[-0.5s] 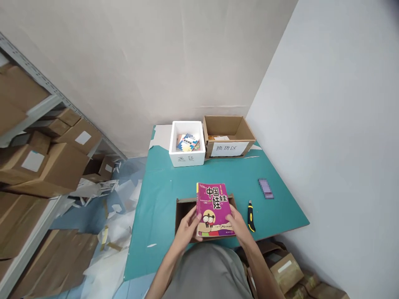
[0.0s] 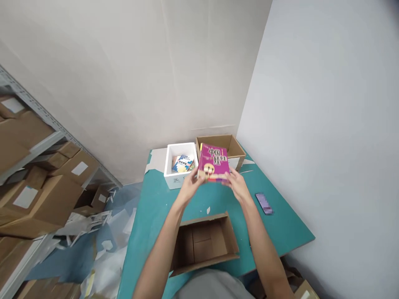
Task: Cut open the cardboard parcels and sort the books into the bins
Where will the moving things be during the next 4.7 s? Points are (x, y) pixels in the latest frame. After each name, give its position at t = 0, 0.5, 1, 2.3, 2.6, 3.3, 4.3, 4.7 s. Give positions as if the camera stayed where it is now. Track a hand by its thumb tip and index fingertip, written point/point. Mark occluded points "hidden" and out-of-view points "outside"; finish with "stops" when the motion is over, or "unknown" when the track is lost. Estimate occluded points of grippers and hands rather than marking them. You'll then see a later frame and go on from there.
magenta cartoon book: (213, 163) (210, 154) stops
empty cardboard box with white label: (203, 244) (203, 244) (200, 225) (197, 220) (201, 222) (206, 219) (205, 222) (204, 231)
left hand: (207, 176)/(204, 166) (163, 227)/(161, 227) (173, 247)/(177, 253) (175, 237)/(186, 236) (180, 242)/(191, 251) (198, 235)/(204, 248) (189, 245)/(184, 247) (181, 244)/(179, 243)
right hand: (224, 172)/(225, 164) (237, 211)/(237, 212) (231, 223)/(227, 228) unknown

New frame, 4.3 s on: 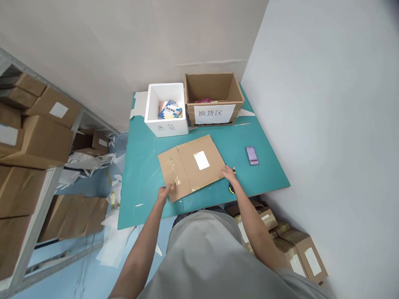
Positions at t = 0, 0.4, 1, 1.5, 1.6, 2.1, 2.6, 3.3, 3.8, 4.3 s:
empty cardboard box with white label: (193, 168) (192, 174) (234, 234) outside outside outside outside stops
left hand: (173, 184)/(169, 185) (164, 183)/(163, 182) (199, 258)/(204, 247) outside outside outside outside outside (196, 293)/(202, 278) (193, 198)/(196, 194)
right hand: (225, 161)/(225, 160) (232, 179)/(232, 177) outside outside outside outside outside outside outside (211, 217)/(211, 214)

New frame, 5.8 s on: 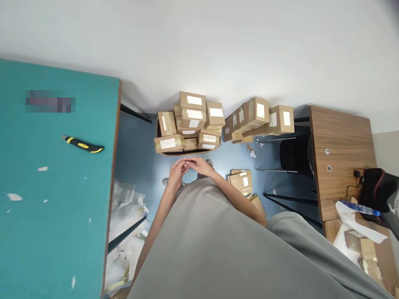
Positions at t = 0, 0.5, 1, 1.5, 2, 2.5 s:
narrow taped cardboard parcel: (282, 119) (282, 119) (282, 119) (278, 122) (271, 124) (277, 121)
left hand: (186, 161)/(186, 160) (245, 147)/(241, 151) (258, 144)/(256, 144) (271, 120)/(260, 118) (291, 129)/(284, 127) (300, 122)/(289, 117)
right hand: (186, 164)/(183, 164) (238, 147)/(236, 149) (268, 151)/(265, 153) (293, 130)/(300, 130) (291, 126)/(291, 128) (301, 122)/(298, 125)

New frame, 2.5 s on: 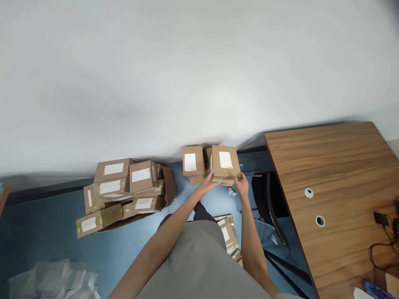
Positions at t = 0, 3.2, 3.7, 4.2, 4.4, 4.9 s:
narrow taped cardboard parcel: (225, 163) outside stops
right hand: (234, 174)/(240, 173) outside (125, 260)/(127, 257) (192, 227)/(195, 222) (206, 206)/(209, 203) unknown

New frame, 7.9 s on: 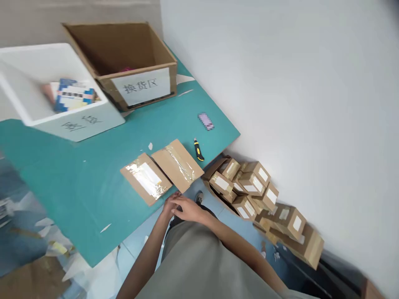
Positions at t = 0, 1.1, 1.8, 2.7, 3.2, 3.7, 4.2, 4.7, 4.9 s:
wide taped cardboard parcel: (309, 246) (309, 246) (309, 246) (310, 243) (354, 272) (335, 231) (283, 241) outside outside
right hand: (172, 211)/(167, 203) (302, 280)/(300, 272) (328, 287)/(324, 283) (323, 266)/(320, 263) outside/(392, 278) (394, 272)/(381, 255) (342, 259)/(326, 237) (261, 290)/(237, 268) outside/(194, 271)

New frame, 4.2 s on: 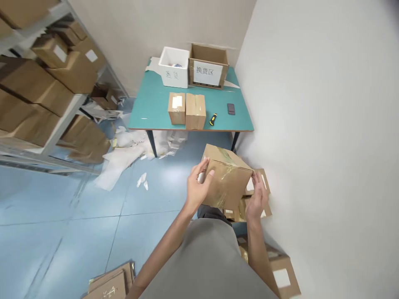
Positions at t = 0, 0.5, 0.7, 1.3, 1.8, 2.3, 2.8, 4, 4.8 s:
narrow taped cardboard parcel: (196, 111) (196, 111) (196, 111) (196, 111) (196, 111) (196, 113) (203, 100) (206, 92) (206, 92)
small cardboard parcel with white label: (177, 107) (177, 107) (177, 107) (177, 107) (177, 107) (178, 107) (186, 95) (190, 88) (190, 88)
wide taped cardboard parcel: (224, 176) (157, 110) (142, 99) (136, 85) (155, 102) (158, 109) (169, 94) (173, 88) (173, 87)
left hand: (212, 171)/(208, 159) (138, 111)/(130, 110) (125, 95)/(114, 94) (118, 77)/(113, 78) (140, 102)/(138, 106) (146, 104)/(146, 103) (158, 89)/(157, 90) (164, 84)/(163, 86) (165, 84)/(163, 86)
right hand: (259, 185)/(259, 172) (181, 107)/(180, 99) (166, 95)/(165, 90) (147, 80)/(152, 79) (159, 101)/(163, 103) (194, 109)/(202, 107) (201, 97)/(208, 96) (205, 89)/(211, 88) (205, 89)/(211, 89)

